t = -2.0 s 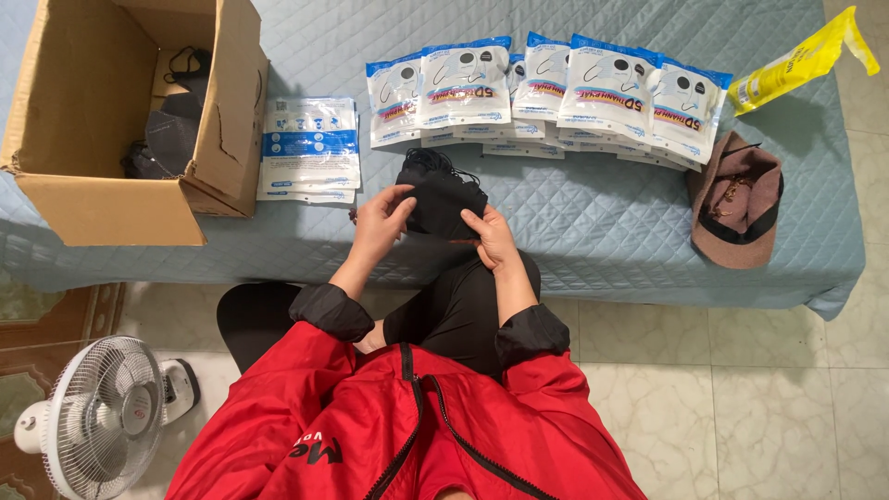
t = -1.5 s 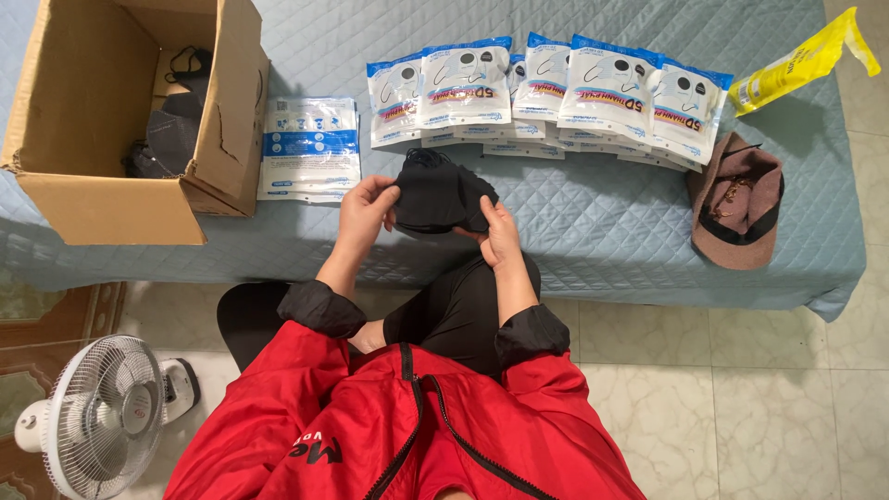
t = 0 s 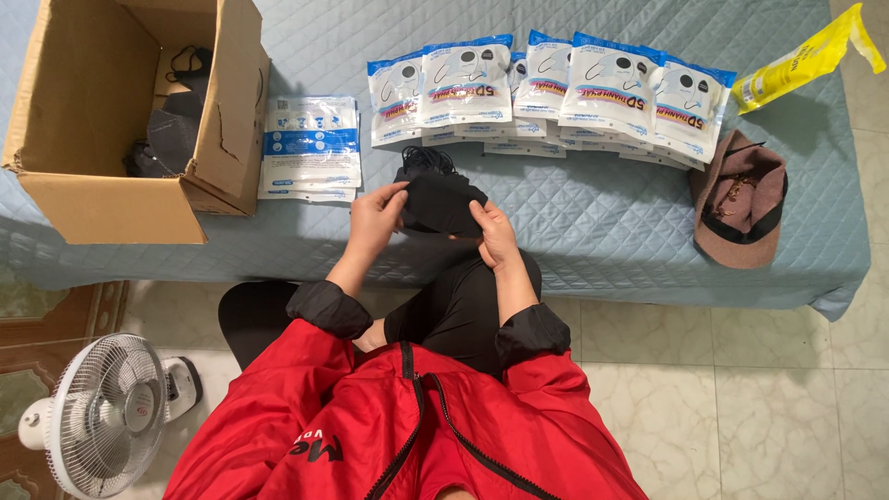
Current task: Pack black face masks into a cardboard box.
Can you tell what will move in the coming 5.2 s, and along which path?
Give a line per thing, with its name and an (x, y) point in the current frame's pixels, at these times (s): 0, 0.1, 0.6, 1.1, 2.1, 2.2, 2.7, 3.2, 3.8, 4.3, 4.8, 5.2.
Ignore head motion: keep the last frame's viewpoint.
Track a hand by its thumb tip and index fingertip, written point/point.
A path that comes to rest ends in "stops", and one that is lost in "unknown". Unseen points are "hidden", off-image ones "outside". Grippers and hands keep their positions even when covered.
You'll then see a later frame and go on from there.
stack of black face masks: (439, 199) (436, 195) (425, 195) (424, 198) (430, 195) (431, 189) (421, 204) (421, 226) (351, 261) (325, 282) (328, 283) (322, 275)
blue and white plastic mask pouch: (311, 146) (311, 146) (311, 146) (311, 146) (311, 146) (311, 146) (311, 146) (311, 146) (311, 146) (311, 146) (308, 140) (316, 127)
left hand: (403, 195)/(408, 185) (396, 187)/(402, 175) (392, 205)/(390, 190) (383, 181)/(389, 190) (421, 215)/(407, 197) (418, 215)/(406, 196) (407, 197)/(407, 204) (415, 224)/(412, 195) (350, 260)/(350, 235) (325, 282)/(323, 265) (326, 282)/(322, 264) (322, 275)/(315, 253)
right hand: (470, 202)/(465, 197) (478, 197)/(472, 192) (498, 191)/(498, 183) (434, 200)/(440, 174) (437, 211)/(470, 170) (443, 205)/(476, 165) (436, 208)/(457, 173) (431, 222)/(453, 177) (338, 219)/(328, 193) (321, 176)/(333, 177) (330, 170)/(338, 175) (351, 149)/(357, 153)

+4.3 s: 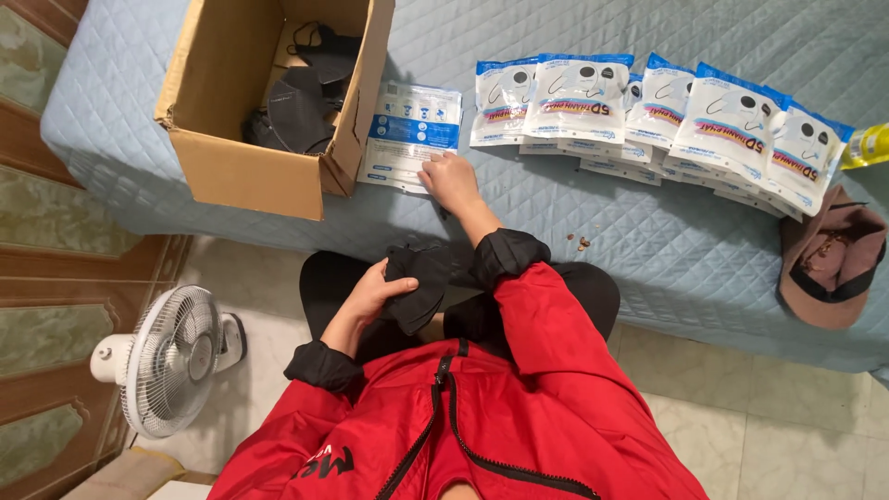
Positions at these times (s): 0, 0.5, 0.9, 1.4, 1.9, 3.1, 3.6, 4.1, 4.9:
stack of black face masks: (417, 282) (419, 283) (420, 276) (446, 272) (463, 270) (454, 274) (461, 278) (455, 278) (473, 271)
blue and white plastic mask pouch: (413, 136) (415, 136) (439, 130) (510, 141) (503, 206) (505, 214) (502, 217) (502, 225) (499, 229)
left hand: (418, 283)/(415, 264) (419, 282)/(414, 263) (421, 276)/(415, 252) (451, 273)/(444, 248) (464, 267)/(460, 240) (450, 266)/(446, 222) (469, 264)/(460, 223) (452, 237)/(462, 239) (485, 280)/(474, 239)
right hand: (419, 174)/(429, 176) (428, 168)/(435, 175) (467, 156)/(471, 160) (522, 178)/(523, 186) (497, 239)/(501, 240) (485, 258)/(491, 266) (482, 256)/(483, 263) (472, 266)/(475, 272) (494, 257)/(493, 266)

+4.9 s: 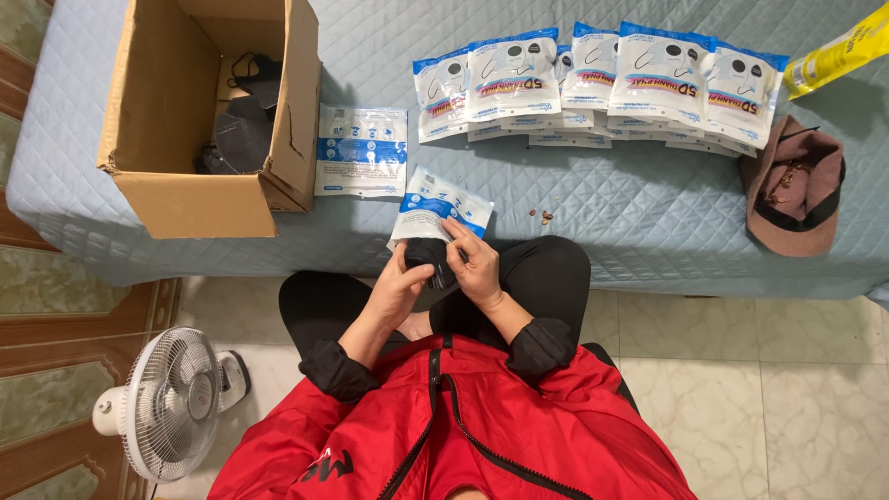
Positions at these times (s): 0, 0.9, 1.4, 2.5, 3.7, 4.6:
stack of black face masks: (428, 258) (462, 251) (463, 278) hidden hidden hidden
blue and white plastic mask pouch: (442, 212) (455, 243) (457, 280) (446, 284) (587, 69) (624, 74)
left hand: (439, 265)/(425, 228) (458, 280)/(457, 234) (438, 292)/(428, 283) (427, 254)/(395, 281) (373, 241)/(378, 267) (277, 102)/(273, 135)
right hand: (446, 242)/(449, 251) (475, 240)/(479, 249) (471, 301)/(452, 256) (469, 260)/(483, 276) (586, 96)/(591, 99) (453, 172)/(441, 162)

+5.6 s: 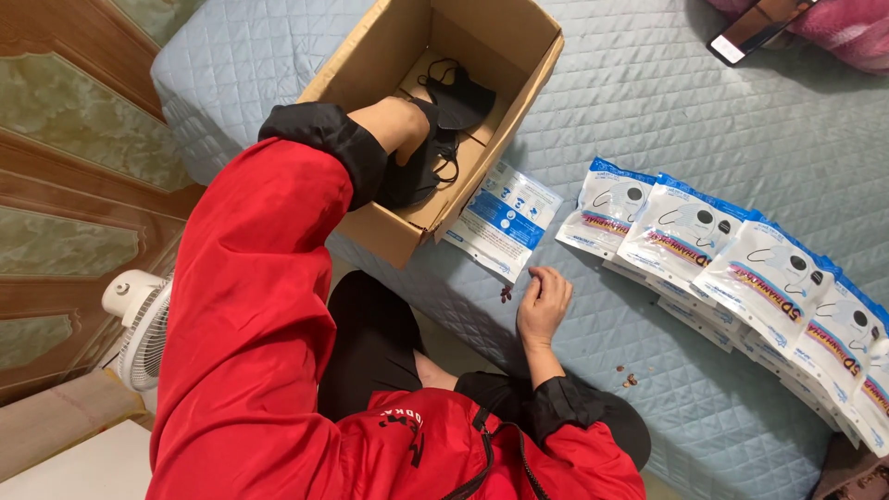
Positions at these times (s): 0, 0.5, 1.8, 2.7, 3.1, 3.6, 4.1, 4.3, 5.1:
bunch of black face masks: (424, 146) (417, 145) (433, 157) (385, 189) (383, 191) (388, 180) (456, 173) (589, 266) (593, 320)
left hand: (400, 168)/(404, 143) (426, 105)/(437, 96) (454, 158)/(440, 128) (380, 187)/(392, 172) (370, 191)/(386, 177) (385, 184)/(401, 157) (486, 173)/(414, 108) (592, 316)/(590, 260) (605, 340)/(599, 308)
right hand: (538, 279)/(531, 271) (533, 282)/(527, 275) (526, 286)/(521, 277) (527, 286)/(520, 278) (522, 281)/(520, 273) (513, 281)/(511, 276) (532, 288)/(547, 259) (616, 318)/(585, 291) (640, 347)/(629, 331)

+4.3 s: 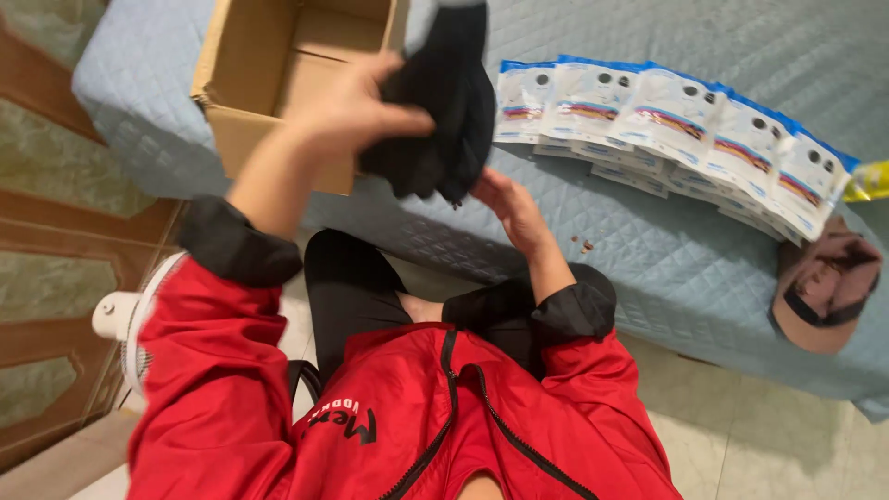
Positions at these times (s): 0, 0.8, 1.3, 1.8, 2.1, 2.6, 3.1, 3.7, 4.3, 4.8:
bunch of black face masks: (438, 111) (514, 210) (506, 215) (510, 213) (541, 218) (547, 220) (544, 219) (548, 215) (541, 214) (538, 228)
left hand: (439, 141)/(424, 94) (519, 217)/(512, 195) (512, 223)/(508, 201) (498, 205)/(489, 190) (481, 202)/(464, 179) (474, 193)/(480, 164) (485, 221)/(485, 194) (544, 230)/(553, 224) (520, 231)/(544, 208) (520, 257)/(540, 243)
right hand: (500, 174)/(473, 163) (552, 217)/(544, 209) (531, 226)/(529, 217) (538, 220)/(534, 226) (561, 219)/(558, 217) (559, 219)/(559, 218) (550, 222)/(555, 216) (573, 217)/(541, 208) (597, 227)/(545, 220) (563, 222)/(531, 217)

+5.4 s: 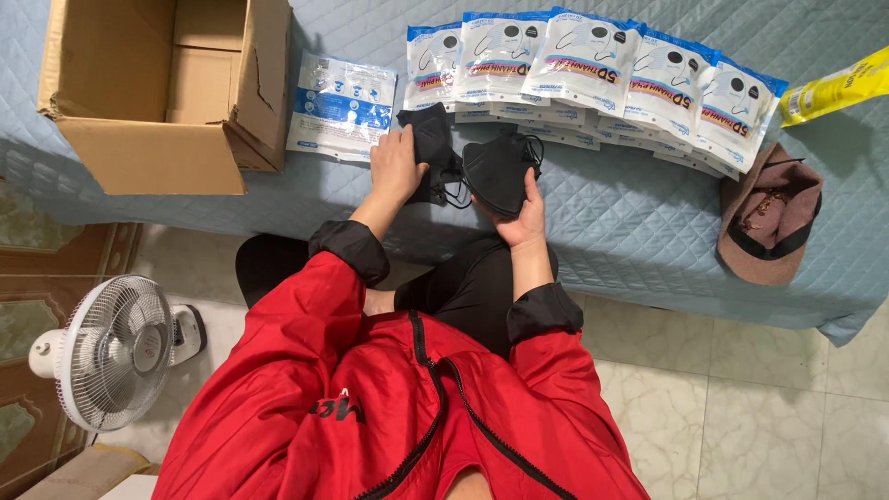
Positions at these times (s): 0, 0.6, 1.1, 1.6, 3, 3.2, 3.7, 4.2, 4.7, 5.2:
bunch of black face masks: (497, 172) (497, 172) (498, 173) (502, 170) (482, 190) (489, 188) (495, 168) (510, 166) stops
single black face mask: hidden hidden hidden (431, 177) (431, 177) (431, 177) (431, 177) (434, 169) (441, 153) (434, 152)
left hand: (425, 167)/(409, 126) (422, 141)/(421, 139) (484, 166)/(487, 164) (444, 130)/(438, 106) (472, 178)/(526, 126) (477, 166)/(525, 115) (420, 177)/(419, 141) (428, 170)/(421, 159) (420, 151)/(408, 111) (440, 188)/(458, 172)
right hand: (527, 163)/(498, 164) (528, 161)/(497, 165) (533, 160)/(490, 164) (515, 170)/(503, 170) (500, 179)/(486, 174) (523, 163)/(485, 163) (526, 162)/(502, 166) (549, 159)/(514, 161) (552, 160)/(516, 162) (523, 173)/(516, 167)

